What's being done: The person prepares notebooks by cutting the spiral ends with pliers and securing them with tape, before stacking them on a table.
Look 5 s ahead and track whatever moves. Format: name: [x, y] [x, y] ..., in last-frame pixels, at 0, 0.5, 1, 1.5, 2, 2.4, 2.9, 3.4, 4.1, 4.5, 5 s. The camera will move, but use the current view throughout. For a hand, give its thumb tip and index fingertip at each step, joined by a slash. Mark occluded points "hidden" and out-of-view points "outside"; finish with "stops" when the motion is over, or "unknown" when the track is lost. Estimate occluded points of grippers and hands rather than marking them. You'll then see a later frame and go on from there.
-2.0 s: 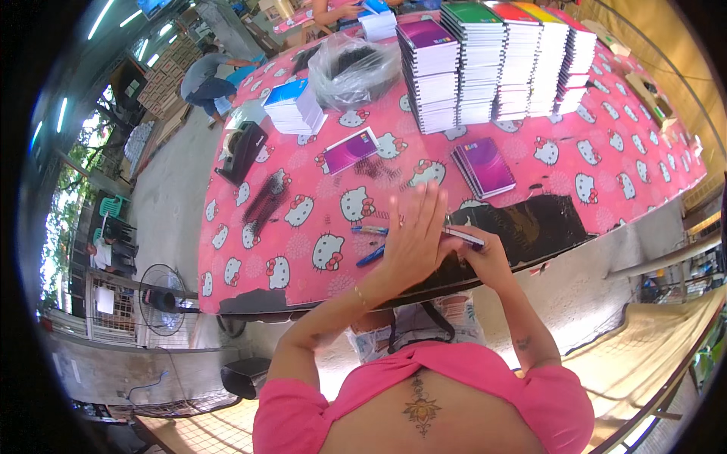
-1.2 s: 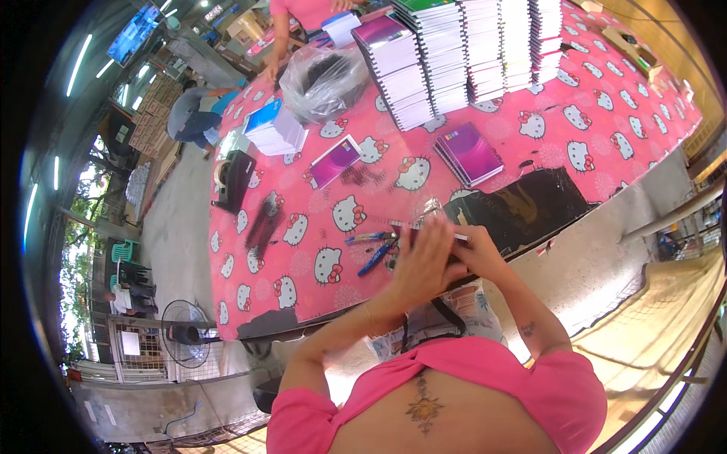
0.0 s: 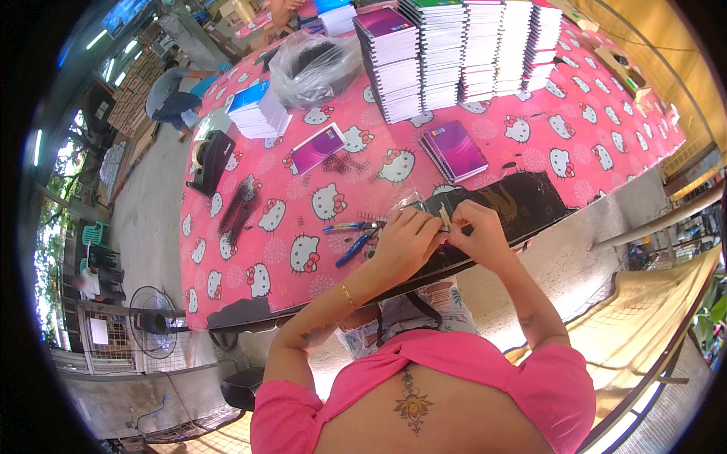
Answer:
purple spiral notebook: [437, 229] [427, 209] [427, 212] [429, 211] [430, 211] [446, 146] stops
purple spiral notebook: [317, 149] [317, 149] [317, 149] [317, 149] [317, 149] [317, 149] [325, 150] [325, 150] [406, 204] [425, 233] [417, 222]
blue-handled pliers: [356, 236] [365, 235] [379, 239] [375, 232] [377, 218] [320, 231] stops
left hand: [443, 237]/[439, 223] [364, 240]/[361, 217] [377, 216]/[384, 225] [381, 215]/[385, 226] [387, 225]/[380, 218] [352, 196]/[350, 182] [320, 156]/[308, 138] [325, 160]/[311, 146] [394, 224]/[395, 206] [402, 236]/[400, 209] [400, 226]/[399, 202]
right hand: [446, 230]/[449, 227] [446, 239]/[436, 222] [442, 245]/[432, 228] [443, 245]/[433, 228] [443, 244]/[434, 227] [474, 176]/[465, 157] [466, 204]/[467, 182] [428, 230]/[424, 210] [448, 182]/[427, 182] [437, 229]/[439, 209] [427, 223]/[437, 199]

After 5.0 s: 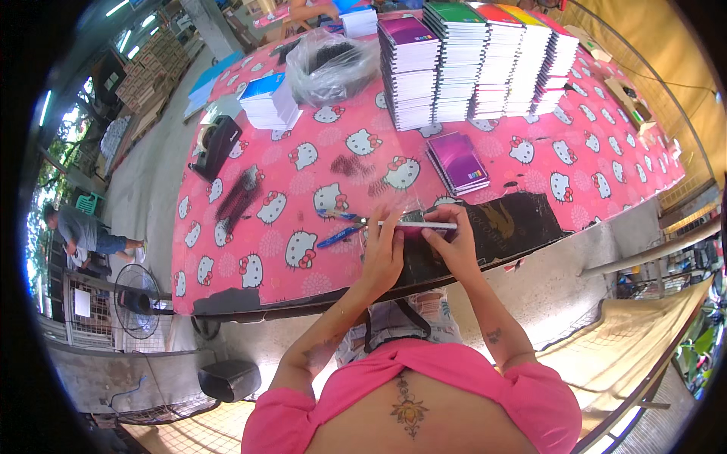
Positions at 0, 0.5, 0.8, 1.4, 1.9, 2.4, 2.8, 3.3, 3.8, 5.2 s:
purple spiral notebook: [417, 230] [419, 229] [415, 232] [414, 228] [415, 229] [416, 230] [417, 234] [407, 242] [410, 236] [434, 236]
black spiral coil: hidden hidden [238, 198] [366, 223] [366, 224] [370, 216] [372, 219] [377, 230] [388, 220] [435, 232]
left hand: [399, 233]/[401, 209] [360, 215]/[351, 197] [251, 201]/[244, 195] [366, 232]/[367, 219] [372, 223]/[373, 221] [372, 220]/[371, 216] [376, 219]/[375, 212] [374, 240]/[375, 228] [397, 235]/[389, 196] [448, 246]/[435, 190]
right hand: [425, 233]/[437, 211] [436, 235]/[432, 222] [431, 238]/[424, 225] [428, 236]/[420, 223] [429, 235]/[422, 223] [429, 235]/[423, 223] [430, 236]/[422, 226] [422, 245]/[414, 233] [422, 242]/[418, 226] [431, 234]/[427, 225]

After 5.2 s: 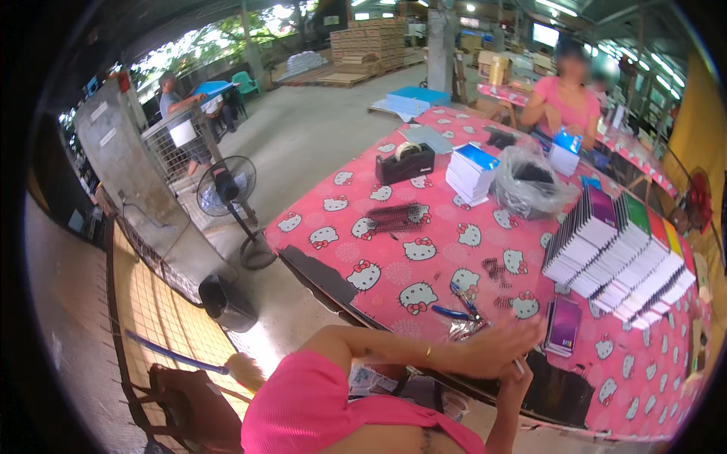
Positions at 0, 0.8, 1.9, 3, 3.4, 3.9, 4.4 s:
blue-handled pliers: [460, 309] [460, 309] [460, 309] [478, 342] [478, 341] [479, 338] [495, 331]
black spiral coil: [517, 361] [514, 360] [518, 356] [502, 346] [504, 346] [502, 348] [501, 354]
left hand: [515, 377]/[542, 333] [508, 364]/[515, 355] [506, 369]/[517, 358] [492, 328]/[487, 336] [492, 329]/[486, 337] [493, 332]/[486, 338] [488, 333]/[486, 330]
right hand: [510, 360]/[511, 352] [507, 367]/[522, 353] [518, 368]/[523, 361] [497, 385]/[504, 368] stops

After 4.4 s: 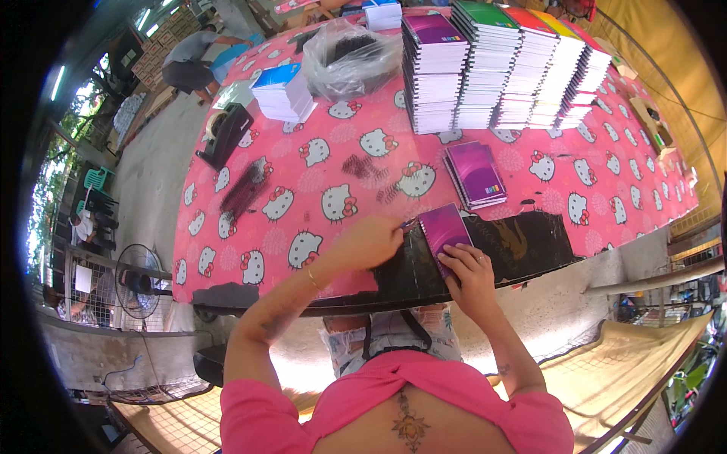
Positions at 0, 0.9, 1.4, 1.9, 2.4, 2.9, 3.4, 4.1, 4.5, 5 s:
purple spiral notebook: [448, 236] [491, 173] [484, 172] [484, 172] [484, 172] [484, 172] [484, 172] [484, 172] [462, 184] [468, 223]
small pile of purple notebooks: [475, 176] [475, 176] [475, 176] [475, 176] [475, 176] [475, 176] [475, 176] [475, 176] [460, 190] [472, 214]
blue-handled pliers: [407, 226] [378, 231] [362, 235] stops
black spiral coil: [429, 244] [469, 169] hidden hidden hidden hidden hidden hidden hidden hidden
bunch of black coil offcuts: [362, 167] [362, 167] [362, 167] [354, 170] [326, 173] [347, 116] hidden hidden hidden hidden
left hand: [399, 233]/[397, 230] [379, 236]/[374, 209] [328, 207]/[318, 189] [312, 205]/[309, 191] [322, 166]/[323, 157] [318, 166]/[317, 160] [321, 166]/[321, 161] [429, 180]/[419, 163] [449, 171]/[444, 162] [460, 219]/[460, 185]
right hand: [452, 275]/[444, 256] [509, 155]/[501, 151] [411, 161]/[415, 139] [374, 198]/[382, 157] [336, 184]/[327, 167] [346, 102]/[344, 101] [375, 3]/[363, 8] [492, 150]/[497, 149] [463, 174]/[468, 159] [471, 218]/[490, 188]

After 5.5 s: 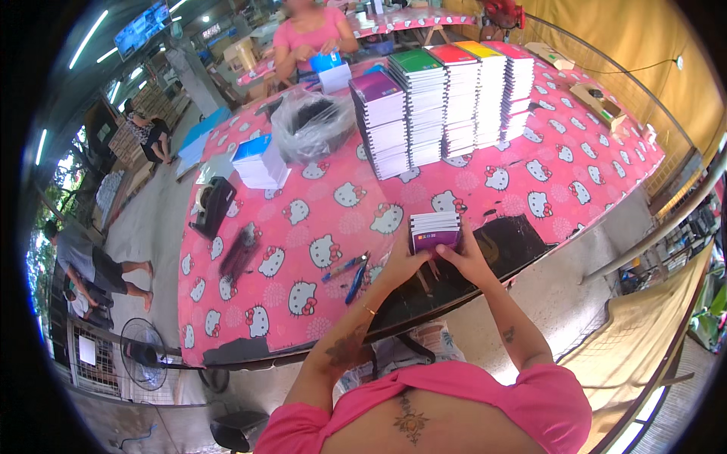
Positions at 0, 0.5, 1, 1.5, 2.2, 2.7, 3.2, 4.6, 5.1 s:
purple spiral notebook: [435, 239] [419, 220] [419, 245] [415, 248] [363, 56] [372, 69] [347, 79] stops
small pile of purple notebooks: [435, 232] [419, 213] [420, 238] [416, 242] [366, 64] [374, 75] [349, 85] stops
stack of blue unbound notebooks: [260, 163] [260, 163] [260, 163] [260, 163] [260, 163] [260, 163] [260, 163] [308, 181] [300, 192]
blue notebook: [251, 149] [251, 149] [251, 149] [251, 149] [251, 149] [251, 149] [251, 149] [307, 166] [292, 172]
left hand: [430, 250]/[424, 220] [414, 234]/[397, 211] [414, 250]/[403, 220] [410, 265]/[402, 236] [361, 64]/[363, 70] [363, 73]/[350, 80] [264, 156]/[250, 156] [277, 194]/[287, 199] [297, 193]/[292, 180]
right hand: [439, 246]/[451, 213] [435, 213]/[439, 188] [428, 259]/[430, 226] [426, 257]/[428, 224] [422, 21]/[420, 24] [500, 129]/[490, 85] [366, 186]/[351, 164] [333, 221]/[340, 182] [347, 219]/[345, 183]

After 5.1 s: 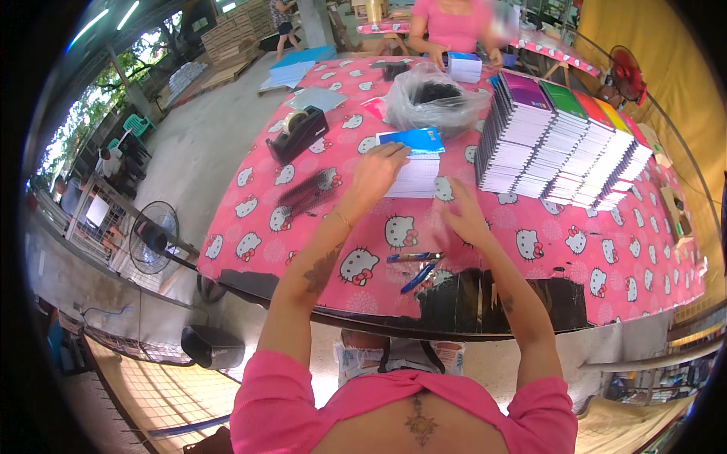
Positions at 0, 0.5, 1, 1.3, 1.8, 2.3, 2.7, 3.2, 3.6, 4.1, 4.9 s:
blue-handled pliers: [418, 267] [429, 271] [255, 239] [260, 235] stops
blue notebook: [410, 141] [470, 225] [432, 262] [425, 261] [419, 259] [418, 258] [411, 262] [405, 272] [408, 274] [413, 279] [398, 272]
black spiral coil: hidden hidden hidden hidden [329, 188] [381, 243] [381, 242] [393, 240] [389, 240] [389, 236] [390, 251]
left hand: [410, 164]/[410, 150] [429, 274]/[429, 244] [308, 227]/[294, 204] [387, 244]/[381, 217] [339, 203]/[338, 191] [382, 249]/[385, 240] [388, 249]/[388, 237] [408, 261]/[400, 228] [414, 292]/[405, 252] [421, 290]/[411, 249] [430, 307]/[419, 264]
right hand: [441, 211]/[455, 177] [494, 232]/[496, 225] [456, 267]/[457, 255] [443, 264]/[444, 255] [432, 265]/[428, 254] [432, 263]/[428, 253] [433, 266]/[431, 257] [435, 266]/[432, 257] [431, 266]/[429, 259] [430, 271]/[428, 261] [425, 271]/[419, 260]

